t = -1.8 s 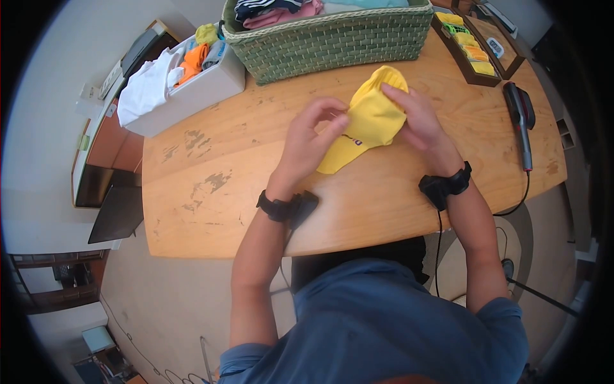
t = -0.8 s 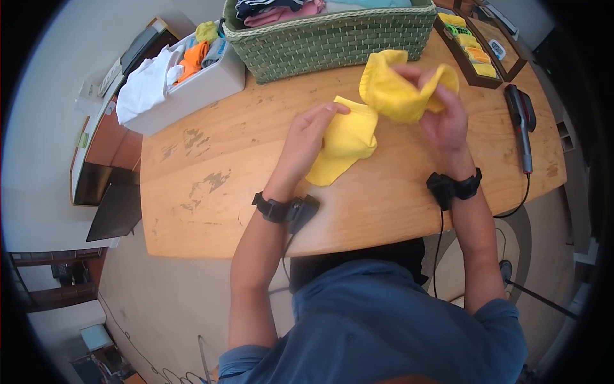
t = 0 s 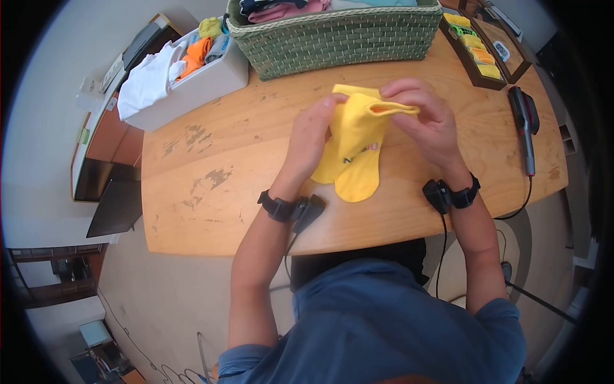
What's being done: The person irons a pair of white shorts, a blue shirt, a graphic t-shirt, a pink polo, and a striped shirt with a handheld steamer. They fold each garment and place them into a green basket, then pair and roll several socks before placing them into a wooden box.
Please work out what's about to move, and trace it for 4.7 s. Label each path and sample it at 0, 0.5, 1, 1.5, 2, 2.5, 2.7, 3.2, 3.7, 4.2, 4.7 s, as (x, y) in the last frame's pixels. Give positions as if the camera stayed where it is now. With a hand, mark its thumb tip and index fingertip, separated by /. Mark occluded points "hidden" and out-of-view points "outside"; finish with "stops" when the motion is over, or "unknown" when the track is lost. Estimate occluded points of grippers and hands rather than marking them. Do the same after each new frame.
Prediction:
pair of yellow socks: (357, 139) (372, 152) (364, 132) (366, 143) (362, 148) (363, 163) (362, 162) (366, 145) (361, 140) (366, 140) (367, 143)
left hand: (326, 101)/(345, 103) (354, 118)/(360, 103) (333, 109)/(343, 91) (363, 124)/(363, 99) (353, 126)/(355, 108) (349, 129)/(361, 122) (357, 134)/(360, 117) (351, 124)/(352, 105) (354, 114)/(351, 96) (359, 127)/(355, 100) (360, 129)/(359, 103)
right hand: (391, 118)/(390, 104) (380, 116)/(377, 103) (428, 123)/(419, 106) (381, 105)/(379, 94) (372, 120)/(367, 96) (382, 117)/(370, 111) (374, 122)/(367, 112) (376, 117)/(365, 102) (372, 119)/(364, 98) (373, 119)/(364, 95) (371, 120)/(364, 101)

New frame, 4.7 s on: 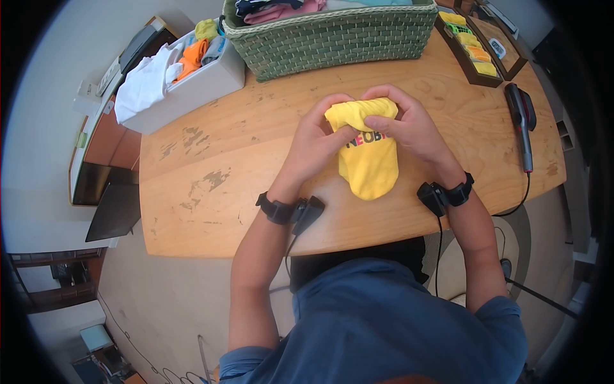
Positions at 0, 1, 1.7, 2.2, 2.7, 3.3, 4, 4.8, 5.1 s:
pair of yellow socks: (365, 142) (356, 133) (353, 122) (442, 80) outside (437, 6) stops
black and white striped shirt: (266, 5) (266, 5) (266, 5) (266, 5) (266, 5) (266, 5) (266, 5) outside (264, 18)
bunch of pink and grey shirts: (284, 12) (284, 12) (284, 12) (284, 12) (284, 12) (284, 12) (284, 12) (267, 17) outside
left hand: (357, 128)/(355, 103) (348, 122)/(345, 99) (354, 125)/(346, 101) (372, 149)/(369, 120) (368, 141)/(368, 130) (366, 141)/(367, 134) (369, 136)/(371, 135) stops
right hand: (368, 120)/(360, 100) (370, 119)/(359, 107) (368, 126)/(357, 101) (457, 95)/(438, 70) outside (445, 6)/(443, 1) outside (258, 15)/(247, 9) outside

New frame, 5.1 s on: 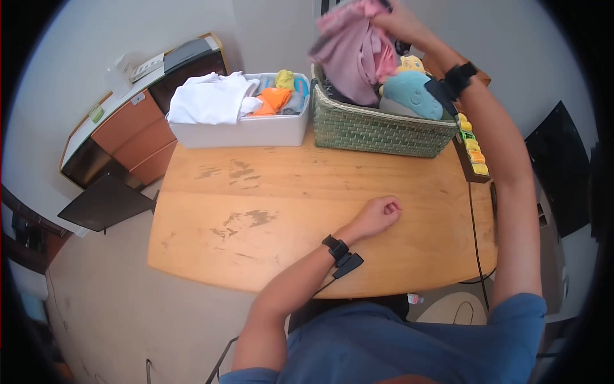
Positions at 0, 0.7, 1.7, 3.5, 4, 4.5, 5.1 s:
black and white striped shirt: (354, 93) (351, 208) (315, 225) (306, 264) stops
bunch of pink and grey shirts: (355, 53) (289, 206) (193, 152) (264, 255) stops
bunch of white, tan and blue shorts: hidden hidden hidden hidden (234, 153) (243, 159) (226, 193)
dark grey shorts: hidden (368, 101) (368, 101) hidden (371, 123) (379, 124) (343, 154)
left hand: (399, 213)/(400, 212) (338, 250)/(332, 228) (154, 78)/(137, 65) unknown
right hand: (369, 17)/(365, 6) (337, 200)/(327, 167) outside unknown

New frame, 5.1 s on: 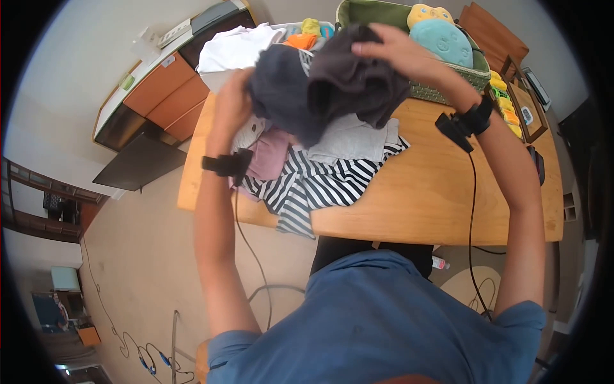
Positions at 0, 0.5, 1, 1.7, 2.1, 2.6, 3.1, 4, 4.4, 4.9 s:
black and white striped shirt: (317, 185) (317, 185) (317, 185) (315, 184) (308, 187) (340, 82) (344, 138) (367, 135) stops
bunch of white, tan and blue shorts: (251, 127) (219, 85) (240, 89) (264, 116) (250, 119) (245, 116) (240, 121) (246, 124) stops
dark grey shorts: (357, 79) (361, 37) (369, 52) (365, 112) (365, 111) (415, 112) (396, 132) (426, 130) stops
left hand: (250, 86)/(258, 73) (188, 59)/(187, 65) (209, 56)/(214, 63) (311, 120)/(296, 102) (313, 109)/(305, 104) (231, 66)/(230, 72) (288, 87)/(293, 70) (378, 139)/(388, 127) (422, 170)/(434, 163) (434, 185)/(441, 181)
right hand: (355, 51)/(350, 43) outside outside (380, 170)/(357, 150) (354, 162)/(352, 156) (413, 38)/(396, 38) (393, 147)/(376, 127) (507, 121)/(511, 107) (508, 126)/(507, 113) (515, 122)/(517, 122)

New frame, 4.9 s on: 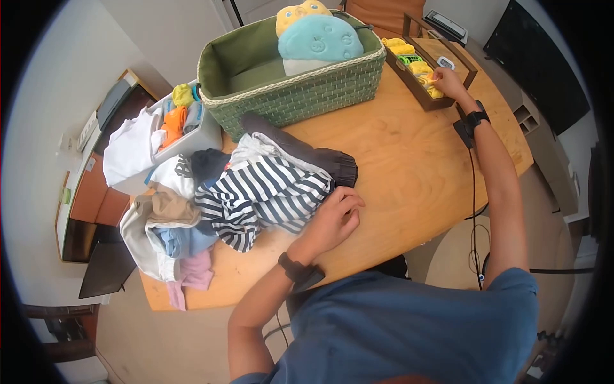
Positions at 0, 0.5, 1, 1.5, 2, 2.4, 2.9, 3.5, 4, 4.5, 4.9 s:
pair of yellow and orange socks: (428, 81) (421, 84) (420, 83) (417, 71) (225, 119) (229, 166) stops
pair of yellow socks: (436, 92) (436, 92) (436, 92) (436, 92) (436, 92) (433, 99) (429, 106) (410, 83) (211, 122) (195, 183) (195, 183)
right hand: (434, 82)/(436, 81) (428, 83)/(430, 82) (424, 85)/(428, 80) (429, 61)/(430, 60) (259, 82)/(249, 69) (402, 78)/(401, 69) (424, 77)/(435, 82) (416, 63)/(411, 68) (189, 108)/(188, 100) (253, 152)/(240, 127) (409, 62)/(409, 58)

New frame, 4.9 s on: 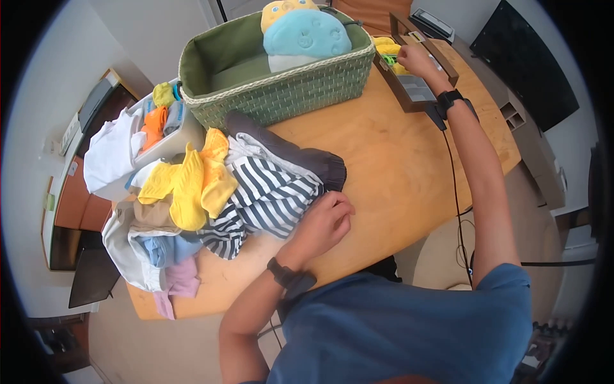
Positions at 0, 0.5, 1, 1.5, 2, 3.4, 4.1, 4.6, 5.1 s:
pair of yellow socks: (383, 41) (383, 41) (383, 41) (383, 41) (383, 41) (380, 40) (384, 51) (401, 82) (401, 82)
pair of yellow socks: (400, 67) (389, 60) (398, 64) (362, 42) (183, 188) (190, 192) stops
right hand: (398, 59)/(398, 55) (397, 68)/(388, 57) (404, 57)/(405, 55) (370, 17)/(366, 12) (160, 150)/(150, 129) (386, 54)/(381, 49) (399, 29)/(397, 31) (387, 56)/(393, 54) (394, 41)/(399, 39)

